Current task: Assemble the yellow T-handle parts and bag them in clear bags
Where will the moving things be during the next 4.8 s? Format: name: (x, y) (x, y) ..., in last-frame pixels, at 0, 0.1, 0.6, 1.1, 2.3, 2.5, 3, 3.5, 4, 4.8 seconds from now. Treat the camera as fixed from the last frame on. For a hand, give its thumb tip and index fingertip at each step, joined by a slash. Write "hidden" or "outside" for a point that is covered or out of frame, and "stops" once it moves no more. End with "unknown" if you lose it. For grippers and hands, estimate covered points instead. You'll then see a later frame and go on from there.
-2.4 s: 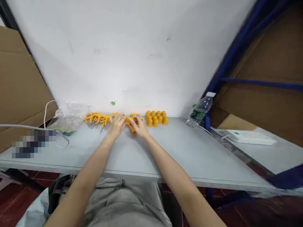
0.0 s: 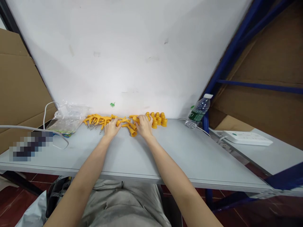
yellow T-handle with metal screw: (118, 122) (118, 122) (113, 119) hidden (106, 119) hidden hidden hidden hidden hidden
yellow bell-shaped sleeve: (137, 120) (139, 119) (163, 119) (165, 122) stops
left hand: (120, 124)/(120, 119) (120, 124)/(120, 120) (113, 123)/(114, 119) unknown
right hand: (137, 121)/(135, 119) (138, 121)/(136, 118) (161, 118)/(165, 115) (160, 121)/(162, 118) (135, 124)/(135, 123) (131, 127)/(133, 125) (135, 124)/(133, 120) (131, 124)/(128, 120) (131, 124)/(129, 123) (132, 124)/(128, 119)

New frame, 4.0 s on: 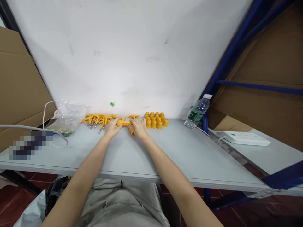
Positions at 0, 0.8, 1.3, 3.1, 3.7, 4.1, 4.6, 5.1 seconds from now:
yellow T-handle with metal screw: (121, 123) (121, 121) (122, 123) hidden (106, 116) (106, 119) hidden hidden
yellow bell-shaped sleeve: (134, 124) (134, 123) (134, 124) (168, 123) (166, 124) stops
right hand: (130, 123)/(128, 122) (132, 123)/(128, 118) (132, 123)/(129, 122) (167, 122)/(170, 121) (164, 122)/(167, 122) (164, 124)/(169, 123) (165, 124)/(168, 121) (156, 119)/(157, 113)

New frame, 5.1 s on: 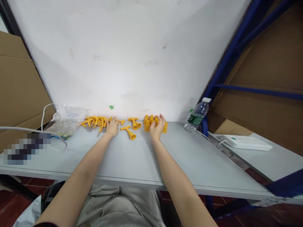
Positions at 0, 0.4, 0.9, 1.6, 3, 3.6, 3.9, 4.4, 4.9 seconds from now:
left hand: (116, 127)/(119, 120) (125, 124)/(124, 122) (122, 120)/(123, 118) (122, 121)/(120, 116) (124, 129)/(127, 125) (126, 129)/(127, 124) (123, 128)/(123, 123) (122, 129)/(122, 123) (124, 131)/(123, 127)
right hand: (155, 122)/(156, 116) (149, 123)/(148, 116) (149, 123)/(147, 116) (131, 126)/(128, 123) (133, 127)/(128, 123) (133, 127)/(132, 126) (132, 127)/(130, 125) (132, 127)/(129, 126) (133, 129)/(130, 128)

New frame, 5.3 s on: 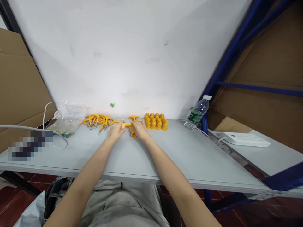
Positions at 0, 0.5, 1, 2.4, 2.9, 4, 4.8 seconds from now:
yellow T-handle with metal screw: (124, 125) (122, 126) (118, 124) (111, 118) (109, 121) hidden hidden
yellow bell-shaped sleeve: (134, 125) (135, 125) (137, 120) (152, 126) (151, 127) stops
yellow T-handle with metal screw: hidden hidden (128, 126) (128, 126) (128, 126) (124, 124) (121, 123)
yellow bell-shaped sleeve: (133, 134) (133, 134) (133, 134) (133, 134) (133, 134) (135, 128) (134, 125)
left hand: (123, 128)/(124, 123) (123, 127)/(123, 124) (118, 126)/(119, 123) (116, 121)/(114, 116) (114, 124)/(113, 119) (120, 126)/(121, 119) (123, 125)/(123, 119)
right hand: (134, 127)/(130, 125) (136, 124)/(133, 123) (138, 122)/(134, 119) (148, 126)/(150, 124) (148, 125)/(150, 125) (133, 129)/(133, 127) (133, 125)/(131, 122)

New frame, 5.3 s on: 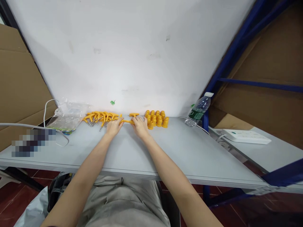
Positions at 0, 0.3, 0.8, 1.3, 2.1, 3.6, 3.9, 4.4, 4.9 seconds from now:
yellow T-handle with metal screw: (121, 120) (119, 118) (120, 119) (119, 117) (114, 117) (108, 119) hidden hidden hidden
yellow bell-shaped sleeve: (134, 123) (132, 124) (133, 123) (132, 124) (133, 124) (158, 124) stops
yellow T-handle with metal screw: (134, 115) (134, 115) (134, 115) (134, 115) (134, 115) (134, 115) (134, 115) (134, 115) (126, 121)
left hand: (122, 122)/(122, 118) (121, 121)/(122, 118) (119, 121)/(122, 117) (118, 120)/(122, 116) (113, 120)/(117, 116) (113, 123)/(113, 118) (114, 123)/(114, 118) (119, 123)/(119, 118) (121, 124)/(123, 119)
right hand: (133, 123)/(130, 122) (131, 124)/(130, 122) (132, 124)/(131, 120) (129, 125)/(129, 123) (132, 126)/(130, 122) (156, 124)/(157, 122) (156, 123)/(158, 119) (133, 122)/(134, 119) (137, 126)/(133, 124)

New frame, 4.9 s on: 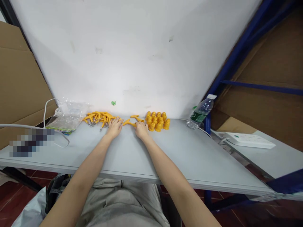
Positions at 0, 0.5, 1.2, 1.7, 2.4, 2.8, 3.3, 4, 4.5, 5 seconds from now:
yellow T-handle with metal screw: (127, 122) (121, 121) (122, 122) (122, 123) (117, 120) (110, 117) (107, 119) hidden hidden hidden
yellow bell-shaped sleeve: (136, 125) (133, 124) (133, 124) (134, 124) (132, 123) (131, 123) (135, 119) (166, 124) (166, 126) (165, 127)
left hand: (121, 125)/(124, 120) (121, 123)/(122, 119) (123, 124)/(124, 121) (123, 124)/(124, 122) (117, 123)/(119, 120) (112, 121)/(115, 118) (112, 124)/(111, 117) (114, 123)/(113, 116) (114, 123)/(112, 117) (115, 121)/(115, 115)
right hand: (138, 127)/(134, 125) (131, 125)/(128, 122) (132, 124)/(129, 122) (134, 124)/(131, 122) (130, 123)/(128, 121) (131, 124)/(128, 122) (132, 120)/(132, 117) (164, 126)/(165, 124) (167, 123)/(168, 120) (138, 123)/(139, 121)

